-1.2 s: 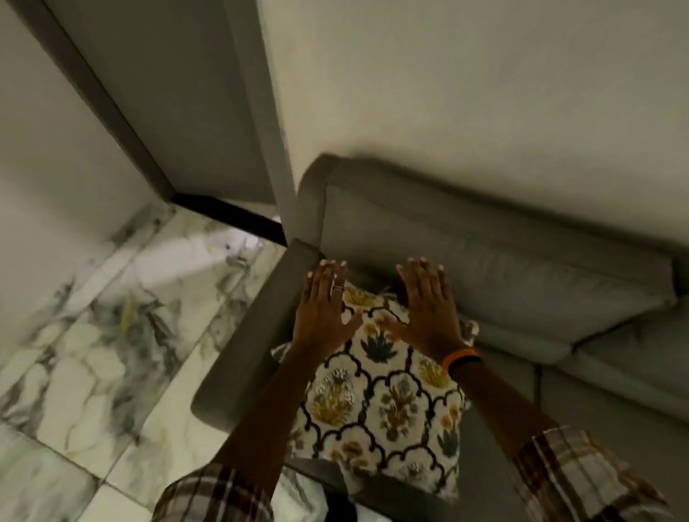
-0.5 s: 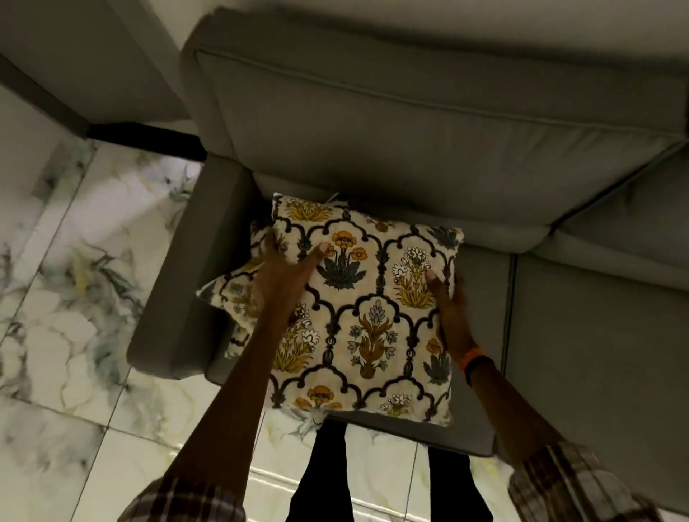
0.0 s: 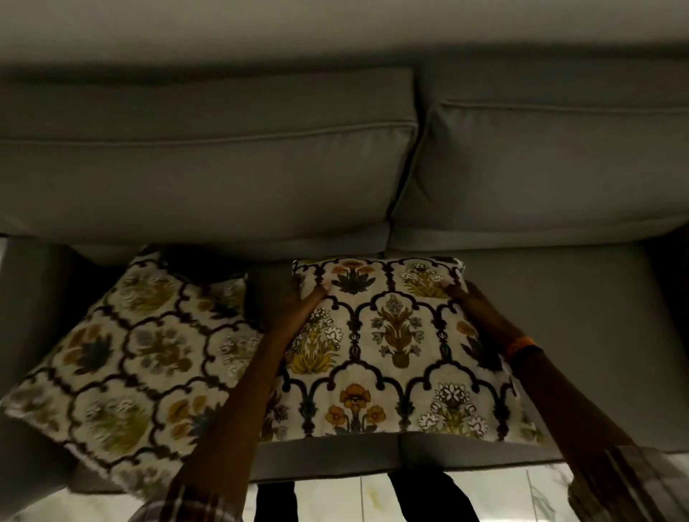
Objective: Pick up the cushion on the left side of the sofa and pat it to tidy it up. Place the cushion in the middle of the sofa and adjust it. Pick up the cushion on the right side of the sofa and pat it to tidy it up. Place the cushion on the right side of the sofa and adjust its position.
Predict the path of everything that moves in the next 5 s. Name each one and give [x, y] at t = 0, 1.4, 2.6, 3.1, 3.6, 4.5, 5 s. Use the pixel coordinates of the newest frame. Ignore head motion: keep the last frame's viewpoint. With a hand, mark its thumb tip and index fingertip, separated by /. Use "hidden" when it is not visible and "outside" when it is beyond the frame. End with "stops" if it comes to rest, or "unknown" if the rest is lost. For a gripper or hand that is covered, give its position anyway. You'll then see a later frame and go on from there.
floral patterned cushion: [388, 344] [422, 249] [362, 264] stops
floral patterned cushion: [140, 371] [140, 371] [208, 361] [224, 313] [499, 254] [617, 245] [628, 263]
left hand: [331, 277]/[306, 274] [377, 294]/[350, 256] [71, 390]/[41, 421] [77, 398]/[67, 412] [518, 309]/[476, 292] [679, 284]/[620, 252] [534, 342]/[502, 310]
right hand: [440, 281]/[444, 279] [459, 279]/[477, 255] [171, 316]/[194, 293] [209, 296]/[231, 270] [665, 260]/[614, 248] outside [565, 338]/[581, 324]

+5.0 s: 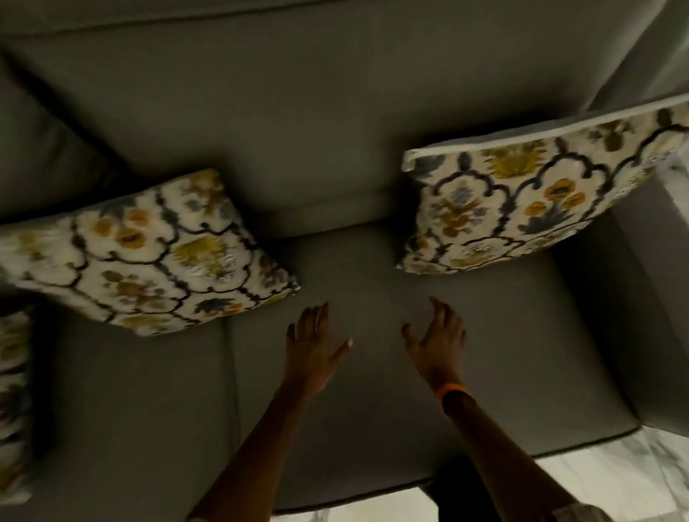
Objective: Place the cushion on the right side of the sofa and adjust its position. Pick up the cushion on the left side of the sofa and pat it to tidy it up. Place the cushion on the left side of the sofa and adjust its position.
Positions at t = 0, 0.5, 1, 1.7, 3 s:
floral patterned cushion: [151, 256] [151, 256] [151, 256] [151, 256] [168, 254]
floral patterned cushion: [13, 404] [13, 404] outside outside outside
left hand: [352, 338]/[324, 303] outside outside outside [124, 304]/[105, 263]
right hand: [402, 326]/[431, 304] [27, 428]/[80, 382] outside outside [188, 283]/[231, 244]

